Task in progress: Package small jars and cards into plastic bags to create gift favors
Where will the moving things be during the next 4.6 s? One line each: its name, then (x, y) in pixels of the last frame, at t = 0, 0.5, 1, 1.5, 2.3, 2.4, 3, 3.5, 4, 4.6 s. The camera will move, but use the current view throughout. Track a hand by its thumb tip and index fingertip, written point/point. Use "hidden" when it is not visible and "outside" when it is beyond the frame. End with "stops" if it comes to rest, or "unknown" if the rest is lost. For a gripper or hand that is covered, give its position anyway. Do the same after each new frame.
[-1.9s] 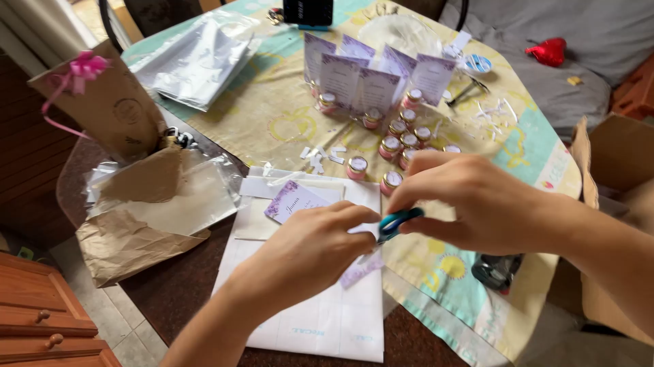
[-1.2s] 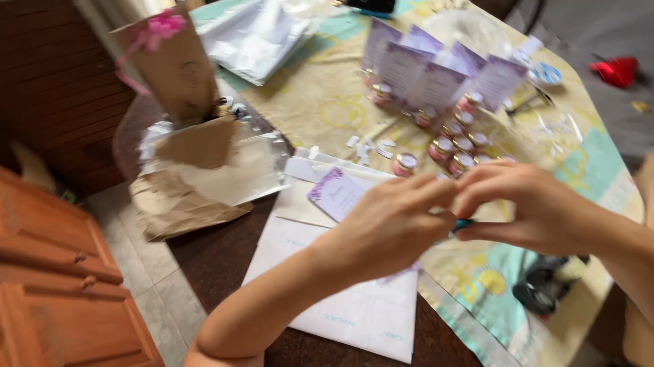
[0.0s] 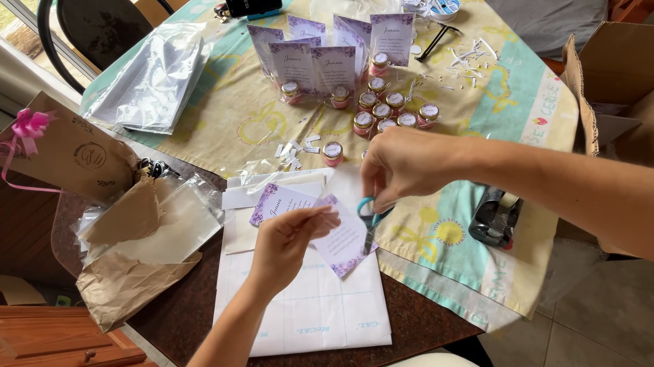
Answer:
blue-handled scissors: (370, 221) (372, 231) (388, 164) (421, 223) stops
small pink jar with gold lid: hidden hidden (473, 168) (473, 168) (473, 168) (431, 177) (399, 138) (268, 242) (307, 220) (333, 206)
small clear plastic bag: (342, 216) (364, 242) (351, 242) (309, 228) (311, 225) (314, 226) (328, 205) (322, 223) (329, 227) (339, 232)
left hand: (324, 219)/(334, 212) (358, 235)/(367, 212) (340, 247)/(327, 258) (283, 252)/(282, 251) (289, 248)/(290, 248) (290, 246)/(291, 252) (311, 234)/(309, 241) (312, 215)/(323, 216) (338, 209)/(342, 214) (365, 225)/(361, 231)
right hand: (379, 211)/(370, 203) (376, 226)/(379, 215) (406, 153)/(394, 129) (413, 257)/(416, 242) (456, 175)/(442, 159) (443, 188)/(445, 166) (431, 147)/(428, 121) (344, 193)/(330, 170) (347, 186)/(353, 182) (363, 196)/(325, 177)

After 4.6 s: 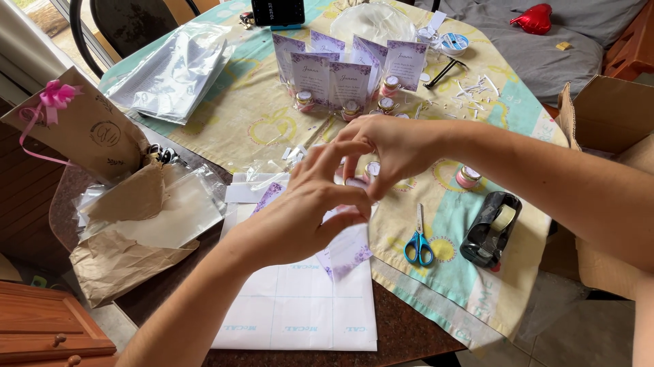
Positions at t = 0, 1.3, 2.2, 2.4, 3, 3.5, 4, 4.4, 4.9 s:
small pink jar with gold lid: (356, 188) (340, 233) (325, 229) (323, 233) (332, 249) (330, 263) (328, 262) (323, 263) (323, 282)
small clear plastic bag: (347, 224) (338, 226) (332, 228) (329, 233) (336, 244) (339, 250) (331, 253) (325, 249) (319, 283)
left hand: (372, 220)/(368, 226) (326, 223)/(334, 215) (331, 231)/(331, 229) (327, 235)/(330, 237) (343, 261)/(341, 253) (351, 267)/(346, 253) (343, 258)/(343, 248) (328, 256)/(333, 248) (279, 272)/(286, 247)
right hand: (369, 198)/(335, 176) (347, 239)/(345, 217) (331, 196)/(325, 214) (347, 205)/(331, 198) (347, 240)/(346, 244) (354, 240)/(356, 254) (341, 251)/(355, 263) (338, 251)/(346, 254) (343, 205)/(338, 194)

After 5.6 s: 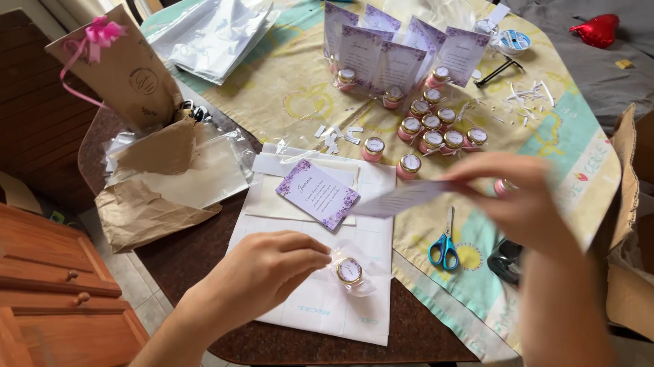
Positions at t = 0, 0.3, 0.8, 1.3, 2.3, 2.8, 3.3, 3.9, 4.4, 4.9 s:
small clear plastic bag: (354, 270) (354, 269) (349, 272) (350, 265) (354, 270) (361, 266) (360, 273) (344, 273) (351, 255) (354, 254)
purple floral card: (401, 198) (426, 271) (386, 272) (374, 256) (375, 262) (374, 255) (363, 264) (347, 271) (352, 247) (354, 242)
left hand: (322, 266)/(330, 264) (321, 263)/(331, 262) (323, 263)/(325, 261) (327, 269)/(338, 239) (327, 263)/(337, 254) (326, 255)/(366, 250) (336, 276)/(348, 264) (322, 274)/(347, 248) (317, 247)/(331, 242) (325, 246)/(341, 238)
right hand: (445, 190)/(444, 180) (488, 275)/(499, 254) (450, 281)/(441, 274) (423, 260)/(416, 255) (394, 263)/(391, 256) (395, 258)/(424, 239) (388, 275)/(386, 265) (389, 272)/(379, 267) (387, 248)/(369, 252) (373, 235)/(351, 243)

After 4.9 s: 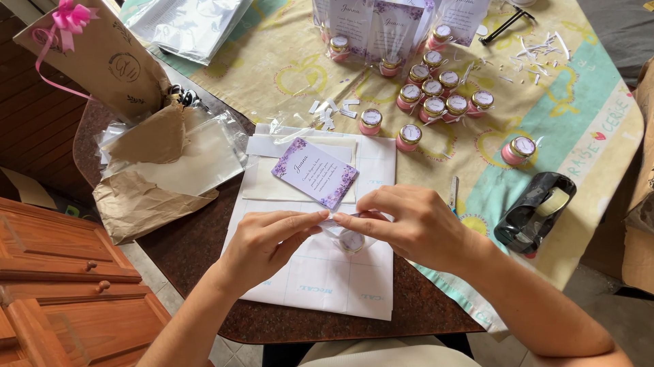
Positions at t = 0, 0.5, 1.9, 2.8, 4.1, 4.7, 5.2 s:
blue-handled scissors: (454, 199) (454, 199) hidden hidden (455, 229) (565, 318) (571, 290)
small clear plastic bag: (345, 232) (337, 230) (349, 226) (345, 224) (343, 218) stops
purple floral card: (342, 221) (333, 218) (343, 220) (344, 215) (343, 205) stops
left hand: (316, 226)/(331, 217) (306, 244)/(311, 205) (324, 210)/(332, 206) (316, 210)/(326, 204) (439, 303)/(435, 299) (494, 244)/(489, 247) (506, 251)/(500, 254)
right hand: (364, 212)/(342, 222) (366, 206)/(345, 211) (370, 215)/(352, 209) (379, 205)/(381, 211) (444, 245)/(450, 253) (562, 339)/(570, 338) (570, 316)/(587, 318)

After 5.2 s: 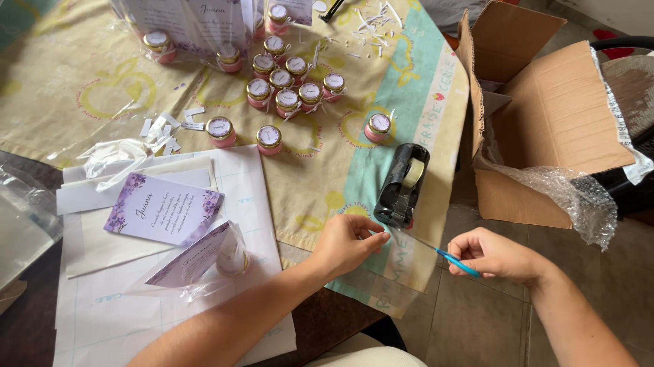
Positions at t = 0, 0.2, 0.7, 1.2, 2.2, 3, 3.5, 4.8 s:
blue-handled scissors: (446, 255) (446, 253) (446, 252) (423, 247) (368, 342) stops
purple floral card: (192, 258) (192, 258) (192, 258) (192, 258) (192, 258) (189, 263) (176, 269) (183, 257)
left hand: (388, 236)/(384, 240) (383, 233)/(367, 230) (384, 233)/(377, 242) (381, 270)/(377, 278) (147, 308)/(54, 267) (129, 292)/(70, 258) (106, 298)/(43, 267) (123, 283)/(44, 250)
right hand: (451, 274)/(463, 271) (448, 269)/(462, 265) (448, 266)/(459, 261) (432, 259)/(441, 258) (207, 299)/(199, 248) (184, 261)/(172, 271) (189, 251)/(149, 279) (204, 246)/(201, 241)

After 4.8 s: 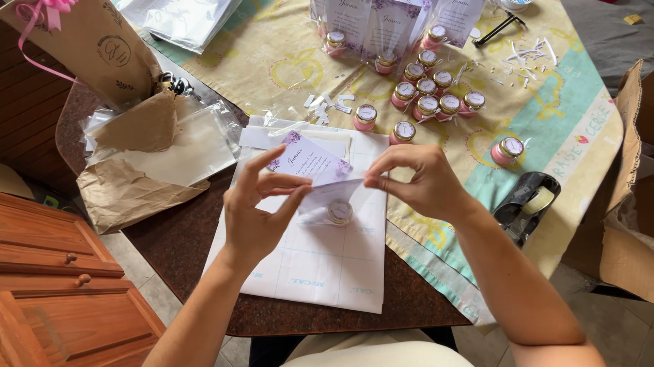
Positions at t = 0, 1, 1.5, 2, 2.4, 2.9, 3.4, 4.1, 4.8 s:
small clear plastic bag: (331, 202) (343, 218) (356, 217) (356, 212) (356, 211) (357, 212) (359, 214) (358, 215) (364, 218)
purple floral card: (330, 194) (343, 215) (356, 218) (357, 213) (358, 211) (358, 212) (359, 213) (359, 215) (365, 217)
left hand: (309, 187)/(285, 144) (315, 185)/(319, 128) (321, 196)/(323, 151) (334, 204)/(328, 145) (336, 197)/(333, 150) (336, 198)/(332, 155) (332, 203)/(322, 153) (343, 215)/(377, 170) (346, 210)/(376, 160)
right hand: (363, 183)/(364, 178) (356, 227)/(367, 232) (388, 210)/(390, 215) (391, 202)/(392, 207) (389, 202)/(387, 206) (386, 201)/(388, 197) (387, 200)/(388, 198) (392, 203)/(391, 206) (379, 162)/(378, 155)

